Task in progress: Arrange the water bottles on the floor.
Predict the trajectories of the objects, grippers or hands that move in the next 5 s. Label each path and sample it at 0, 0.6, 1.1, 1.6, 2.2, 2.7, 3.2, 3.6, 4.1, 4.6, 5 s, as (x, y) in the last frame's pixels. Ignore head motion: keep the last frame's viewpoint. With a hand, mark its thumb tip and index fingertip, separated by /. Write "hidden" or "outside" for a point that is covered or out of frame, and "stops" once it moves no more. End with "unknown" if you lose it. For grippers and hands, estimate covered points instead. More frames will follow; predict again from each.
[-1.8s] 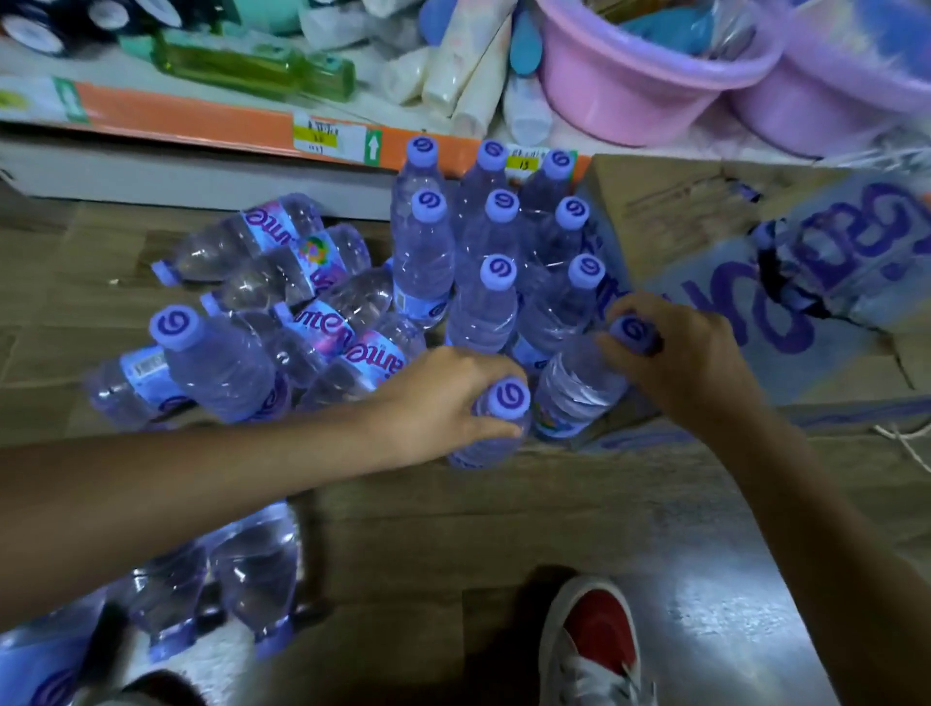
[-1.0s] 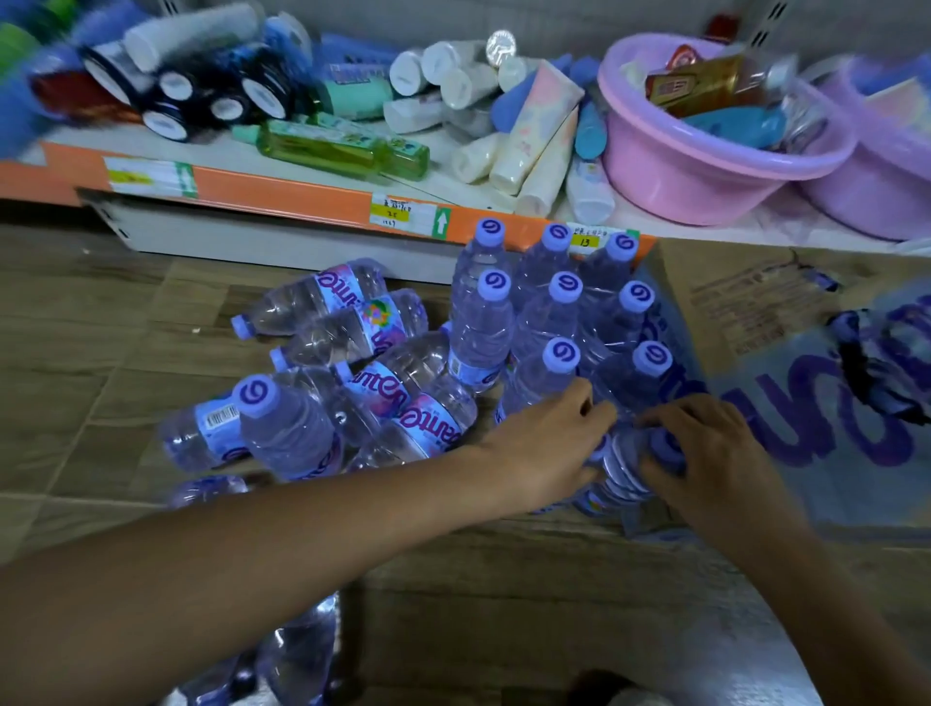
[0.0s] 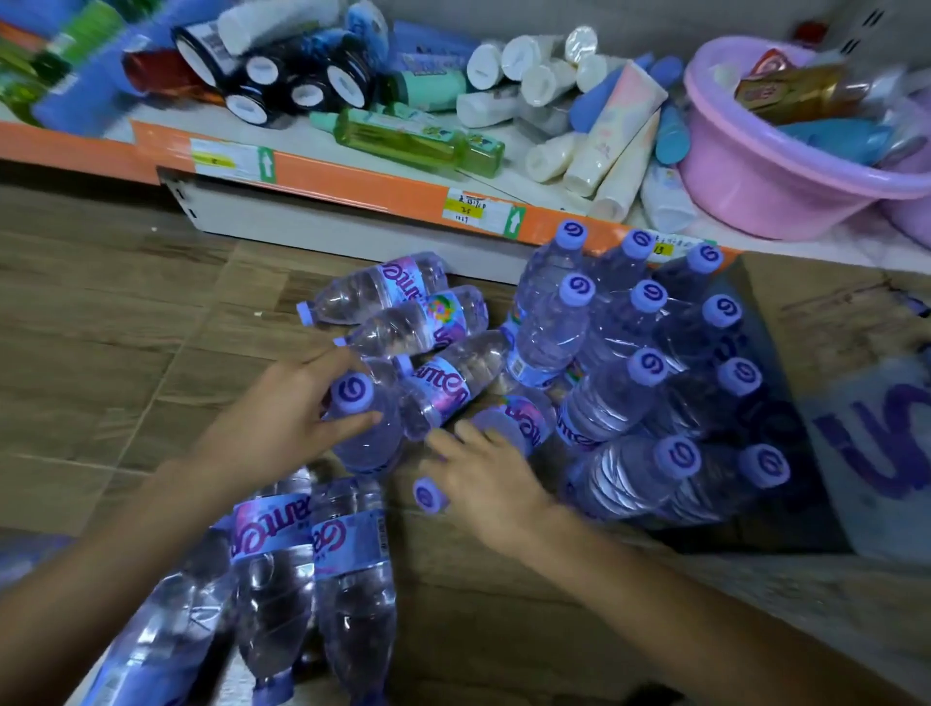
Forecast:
clear water bottle with purple cap: (364, 425) (432, 440) (555, 465) (552, 447) (549, 457) stops
clear water bottle with purple cap: (495, 441) (545, 370) (543, 366) (526, 371) (522, 386) (522, 386) (522, 386) (522, 386) (522, 386) (522, 386) (546, 380)
clear water bottle with purple cap: (417, 323) (417, 323) (417, 323) (417, 323) (412, 325) (402, 302) (419, 279) (443, 315) (487, 326) (481, 321) (481, 321)
clear water bottle with purple cap: (454, 378) (454, 378) (454, 378) (454, 378) (454, 378) (419, 407) (448, 309) (486, 230) (501, 236) (485, 247) (485, 247)
left hand: (390, 420)/(367, 390) (473, 430)/(452, 400) (594, 460)/(573, 428) (584, 459)/(572, 400) (380, 353)/(370, 352) (351, 287)/(351, 279) (411, 254)/(405, 226) (450, 290)/(446, 260) (509, 297)/(509, 259) (497, 401)/(504, 354) (576, 495)/(554, 407)
right hand: (440, 528)/(435, 497) (528, 343)/(555, 314) (550, 365)/(549, 337) (534, 366)/(530, 340) (461, 334)/(451, 315) (477, 393)/(464, 351) (455, 297)/(447, 270) (496, 216)/(488, 190) (495, 240)/(486, 215) (560, 367)/(543, 338) (549, 379)/(554, 351)

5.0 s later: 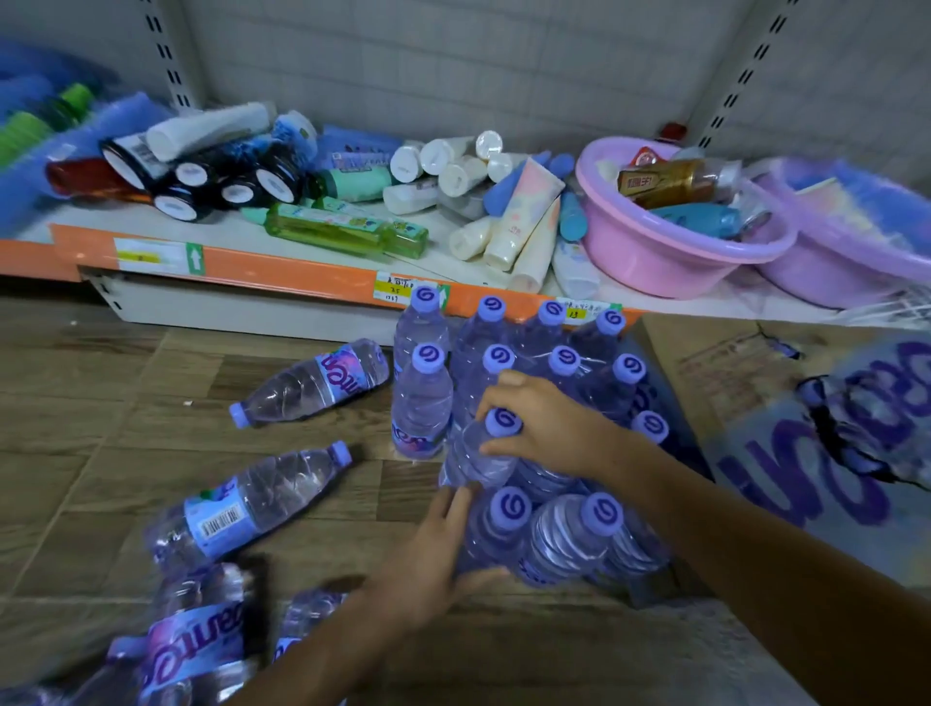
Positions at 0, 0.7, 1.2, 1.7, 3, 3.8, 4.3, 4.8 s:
clear water bottle with purple cap: (313, 384) (313, 384) (319, 377) (274, 380) (405, 537) stops
clear water bottle with purple cap: (247, 505) (247, 505) (268, 512) (302, 453) (376, 468) (376, 446) stops
clear water bottle with purple cap: (196, 640) (196, 640) (196, 640) (196, 640) (196, 640) (177, 587) (164, 548) (297, 363)
clear water bottle with purple cap: (308, 626) (308, 626) (308, 626) (308, 626) (308, 626) (329, 675) (252, 527) (354, 319)
left hand: (517, 564)/(491, 474) (323, 479)/(298, 445) (267, 422)/(262, 412) (290, 337)/(271, 319) (339, 558)/(334, 518) unknown
right hand: (481, 448)/(484, 420) (341, 425)/(341, 408) (339, 509)/(337, 465) (280, 428)/(303, 394) (355, 439)/(338, 391) outside (144, 524)/(203, 477) (299, 281)/(341, 281)

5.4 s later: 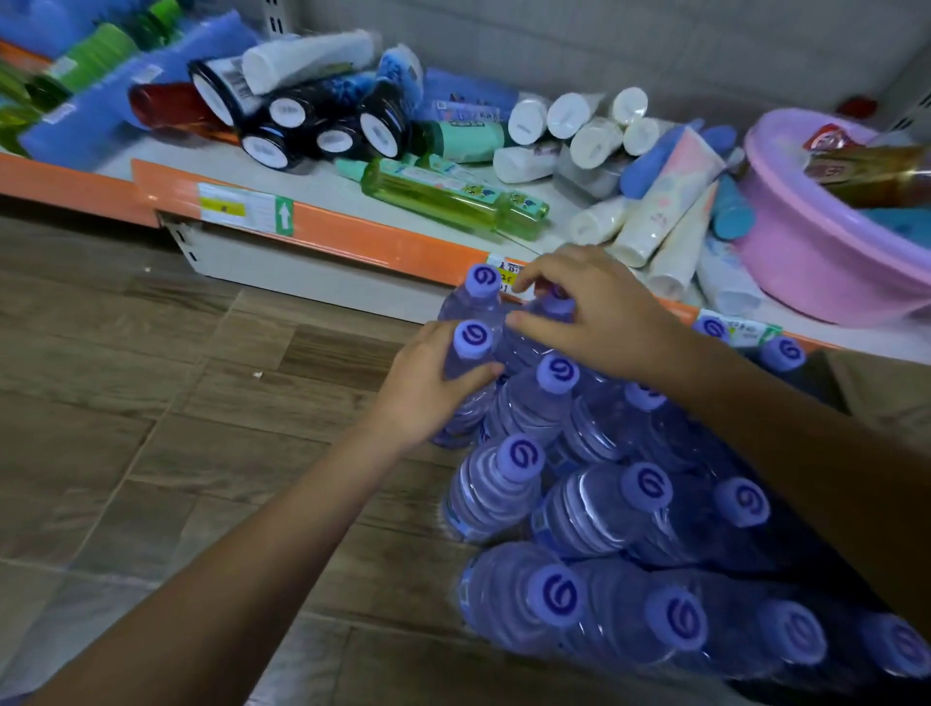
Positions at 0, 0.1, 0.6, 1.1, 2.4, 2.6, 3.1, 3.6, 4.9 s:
clear water bottle with purple cap: (735, 629) (735, 629) (735, 629) (735, 629) (735, 629) (735, 629) (735, 629) (735, 629) outside
clear water bottle with purple cap: (851, 640) (851, 640) (851, 640) (851, 640) (851, 640) (851, 640) (851, 640) hidden outside
clear water bottle with purple cap: (492, 488) (492, 488) (507, 491) (521, 497) (528, 484) stops
clear water bottle with purple cap: outside outside outside outside outside outside (360, 571) (448, 554) (432, 554)
clear water bottle with purple cap: outside outside outside outside outside outside (438, 462) (451, 443) (474, 465)
left hand: (497, 365)/(481, 328) (500, 375)/(483, 326) (520, 536)/(522, 436) (502, 536)/(530, 428) outside outside (358, 577)/(364, 510) (473, 575)/(463, 515) outside/(799, 676)
right hand: (503, 313)/(512, 286) (534, 390)/(544, 357) (534, 389)/(539, 357) (540, 497)/(510, 442) outside outside (418, 390)/(450, 369) (422, 432)/(455, 404) outside/(876, 651)

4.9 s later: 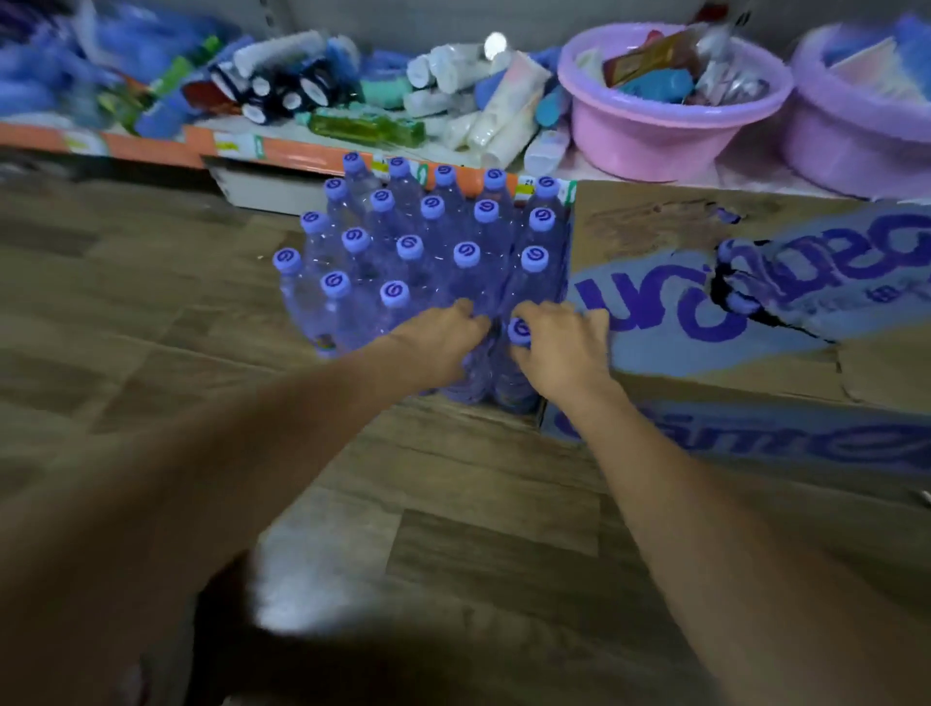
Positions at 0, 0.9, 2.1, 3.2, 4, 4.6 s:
clear water bottle with purple cap: (465, 364) (555, 460) (572, 444) stops
clear water bottle with purple cap: (514, 368) (665, 501) (646, 458) (655, 457) stops
clear water bottle with purple cap: (396, 317) (396, 317) (396, 317) (391, 347) (832, 643) (837, 507)
clear water bottle with purple cap: (349, 313) (349, 313) (349, 313) (354, 329) (654, 593) (763, 490)
left hand: (457, 356)/(472, 330) (580, 422)/(569, 408) (593, 414)/(598, 382) (360, 311)/(348, 277) (692, 561)/(661, 509) (778, 449)/(776, 446)
right hand: (517, 337)/(518, 316) (670, 469)/(674, 426) (662, 434)/(665, 409) (365, 326)/(401, 310) (836, 604)/(870, 563) (841, 463)/(879, 446)

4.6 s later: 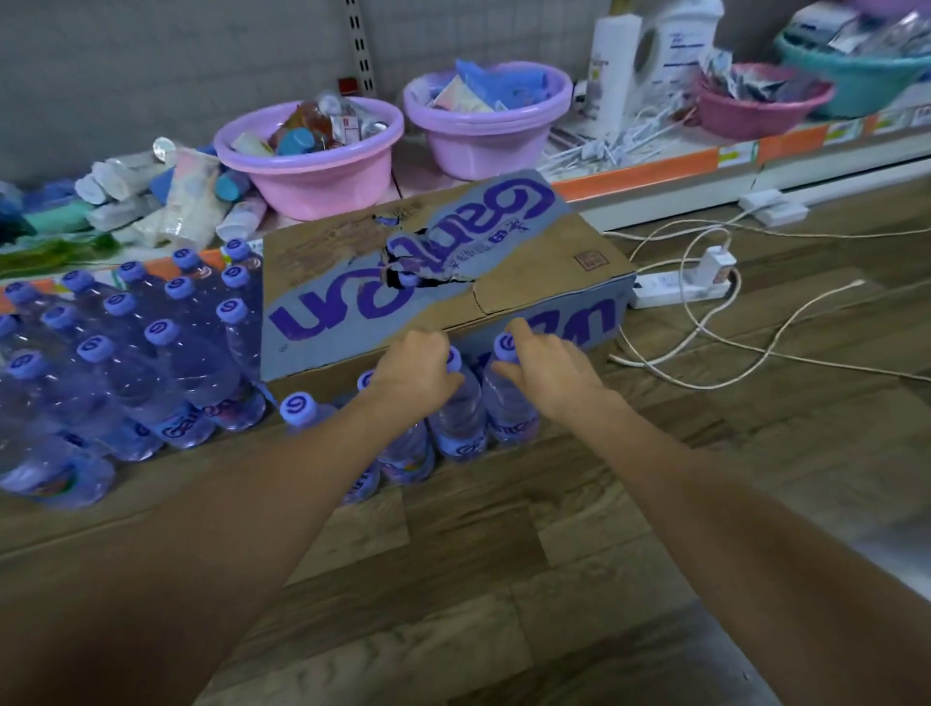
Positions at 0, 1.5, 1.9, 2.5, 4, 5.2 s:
clear water bottle with purple cap: (44, 463) (44, 452) (32, 452) (93, 520) (569, 383) hidden
clear water bottle with purple cap: (247, 346) (247, 346) (233, 363) (116, 462) (618, 352) hidden
clear water bottle with purple cap: (204, 374) (204, 374) (204, 374) (204, 374) hidden (176, 376)
left hand: (457, 372)/(435, 369) (30, 430)/outside (15, 436)/outside (52, 520)/(72, 460) (594, 356)/(563, 315) (150, 373)/(102, 345)
right hand: (494, 361)/(515, 337) (152, 360)/(195, 327) (205, 344)/(239, 327) (102, 429)/(134, 440) (600, 340)/(607, 312) (145, 378)/(177, 335)

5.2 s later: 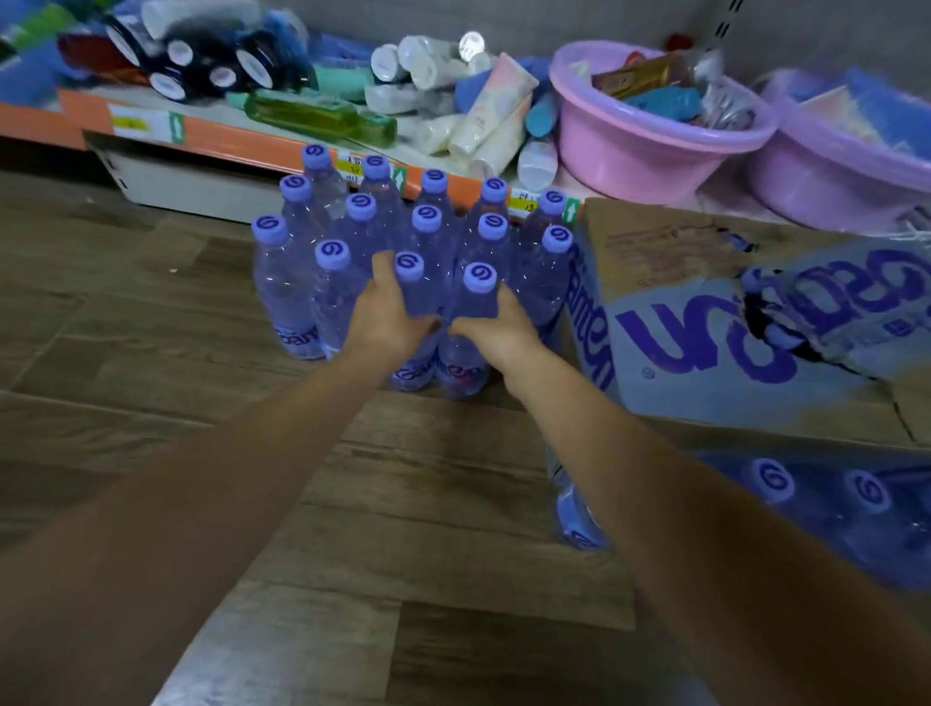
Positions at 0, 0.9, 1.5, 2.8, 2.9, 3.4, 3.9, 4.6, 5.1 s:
clear water bottle with purple cap: (413, 323) (459, 621) (650, 606) hidden hidden hidden (647, 584) stops
clear water bottle with purple cap: (339, 296) (339, 296) (339, 296) (345, 310) (348, 310) (357, 334) (517, 442) outside (893, 627)
clear water bottle with purple cap: (287, 288) (287, 288) (287, 288) (286, 285) (290, 286) (288, 315) (362, 461) outside (848, 643)
clear water bottle with purple cap: (468, 330) (616, 704) (724, 603) hidden hidden hidden (742, 621) stops
left hand: (441, 315)/(402, 259) (509, 662)/(471, 584) (708, 650)/(667, 550) (295, 293)/(258, 282) (302, 290)/(266, 273) (313, 330)/(281, 293) (407, 513)/(364, 443) outside (925, 672)/(878, 582)
right hand: (443, 321)/(474, 280) outside/(634, 671) (740, 636)/(753, 548) (319, 308)/(366, 270) (308, 307)/(356, 273) (324, 351)/(364, 293) (485, 488)/(516, 349) outside (912, 675)/outside

